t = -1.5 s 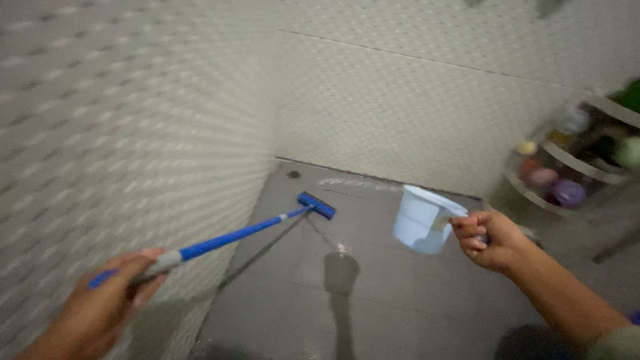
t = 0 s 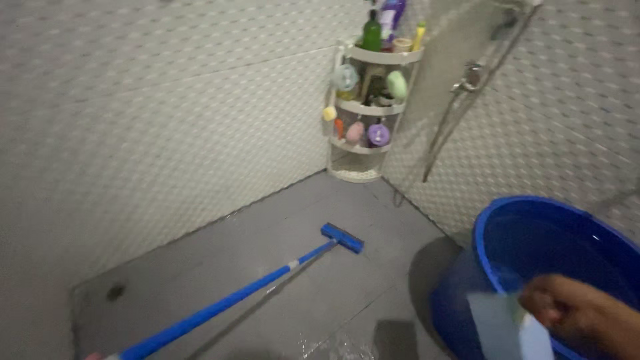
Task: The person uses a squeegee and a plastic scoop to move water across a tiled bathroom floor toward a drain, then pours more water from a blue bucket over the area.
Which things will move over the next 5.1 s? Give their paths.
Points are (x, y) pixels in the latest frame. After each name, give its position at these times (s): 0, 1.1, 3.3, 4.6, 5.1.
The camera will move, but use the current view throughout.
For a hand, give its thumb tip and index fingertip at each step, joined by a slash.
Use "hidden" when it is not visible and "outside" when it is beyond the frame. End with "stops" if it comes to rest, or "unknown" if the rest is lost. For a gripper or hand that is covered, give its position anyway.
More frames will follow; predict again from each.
blue long-handled squeegee: (255, 286) (280, 216) (354, 200) (387, 128) (363, 130)
light blue plastic scoop: (508, 328) (489, 281) (579, 309) (527, 151) (551, 175)
left hand: (151, 311)/(156, 316) (217, 214)/(223, 221) (285, 200)/(284, 207) (351, 80)/(354, 87) (315, 50)/(313, 62)
right hand: (528, 289)/(527, 295) (520, 261)/(519, 260) (574, 299)/(567, 300) (567, 133)/(562, 133) (582, 132)/(571, 140)

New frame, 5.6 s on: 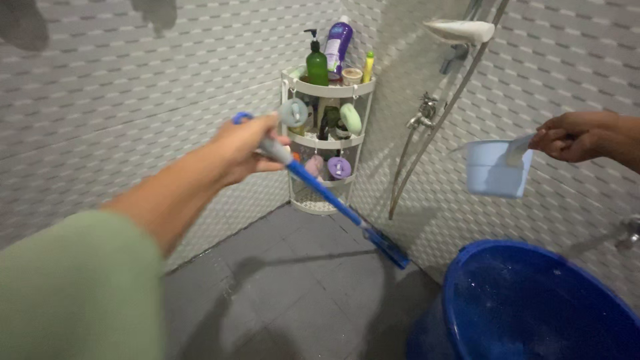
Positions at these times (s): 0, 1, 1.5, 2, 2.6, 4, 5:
blue long-handled squeegee: (328, 196) (340, 207) (319, 241) (332, 198) (304, 221) (248, 330) (285, 332)
light blue plastic scoop: (498, 168) (525, 191) (542, 201) (478, 186) (421, 209) outside outside
left hand: (275, 117)/(274, 129) (287, 130)/(290, 144) (231, 159)/(229, 180) (278, 88)/(273, 100) (265, 107)/(272, 133) (148, 243)/(156, 222) (232, 269)/(243, 261)
right hand: (540, 128)/(530, 144) (556, 145)/(554, 154) (537, 159)/(536, 167) (504, 143)/(502, 154) (460, 192)/(455, 193) outside outside

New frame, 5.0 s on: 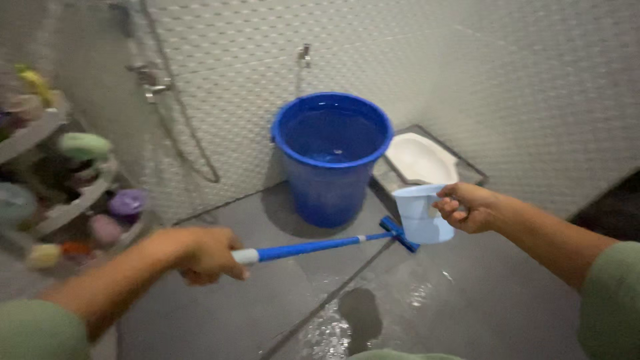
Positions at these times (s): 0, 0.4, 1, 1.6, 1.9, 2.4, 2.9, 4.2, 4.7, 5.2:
blue long-handled squeegee: (315, 246) (262, 260) (391, 235) (468, 271) (501, 251) (502, 248) (499, 206) (480, 131) outside (573, 141)
light blue plastic scoop: (424, 213) (495, 247) (527, 286) outside outside outside outside (333, 119) stops
left hand: (240, 280)/(231, 276) (158, 275)/(151, 267) (316, 242)/(308, 236) (389, 270)/(379, 275) (452, 268)/(444, 273) (446, 261)/(431, 268) (452, 195)/(447, 202) (481, 43)/(470, 76) outside (603, 18)/(574, 37)
right hand: (442, 195)/(434, 205) (501, 226)/(495, 235) (580, 273)/(569, 279) outside outside outside outside (445, 112)/(449, 127) (639, 202)/(630, 196) (535, 111)/(529, 121)

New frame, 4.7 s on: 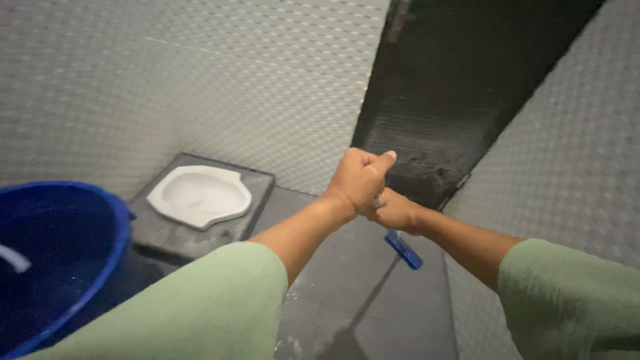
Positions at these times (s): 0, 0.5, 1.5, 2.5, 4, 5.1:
blue long-handled squeegee: (390, 232) (272, 215) (314, 232) (234, 228) (214, 215) (221, 216)
left hand: (388, 152)/(374, 186) (181, 71)/(168, 104) (276, 97)/(261, 114) (92, 78)/(66, 97) (77, 41)/(47, 62) (145, 75)/(125, 99)
right hand: (361, 214)/(353, 205) (217, 185)/(225, 192) (298, 206)/(301, 201) (191, 208)/(198, 198) (170, 190)/(179, 182) (216, 208)/(218, 190)

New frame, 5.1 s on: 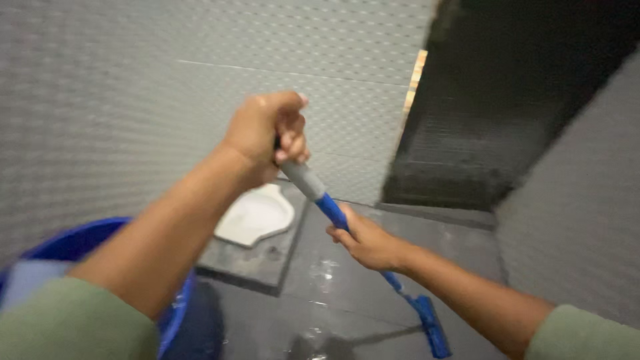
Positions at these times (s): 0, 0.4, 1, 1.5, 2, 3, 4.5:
blue long-handled squeegee: (360, 243) (231, 231) (432, 291) (513, 299) (284, 268) (535, 270) (412, 257)
left hand: (301, 96)/(283, 124) (98, 41)/(76, 59) (368, 145)/(349, 174) (489, 149)/(468, 179) (114, 65)/(111, 111) (510, 167)/(504, 193) (352, 147)/(348, 172)
right hand: (333, 230)/(329, 209) (197, 207)/(205, 197) (384, 264)/(384, 254) (458, 271)/(452, 257) (238, 230)/(248, 221) (484, 251)/(483, 247) (373, 240)/(375, 234)

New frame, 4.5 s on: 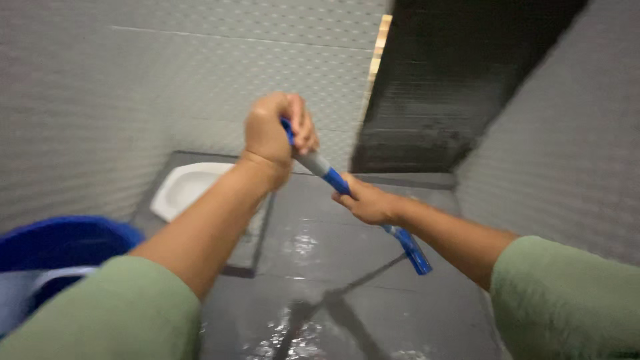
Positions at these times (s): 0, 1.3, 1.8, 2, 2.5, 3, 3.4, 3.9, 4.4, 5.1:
blue long-handled squeegee: (365, 204) (193, 148) (343, 151) (405, 145) (331, 136) (196, 109) (275, 106) (401, 100) (291, 103) (215, 98)
left hand: (289, 98)/(288, 124) outside/(33, 11) (276, 51)/(273, 73) (361, 53)/(356, 71) (246, 25)/(244, 45) outside outside (359, 10)/(355, 28) outside/(196, 7) outside
right hand: (332, 197)/(334, 191) (169, 138)/(178, 133) (321, 150)/(323, 146) (379, 147)/(380, 144) (302, 138)/(304, 134) (168, 100)/(176, 97) (250, 103)/(255, 97) (382, 111)/(380, 107) (267, 107)/(270, 103) (195, 99)/(201, 98)

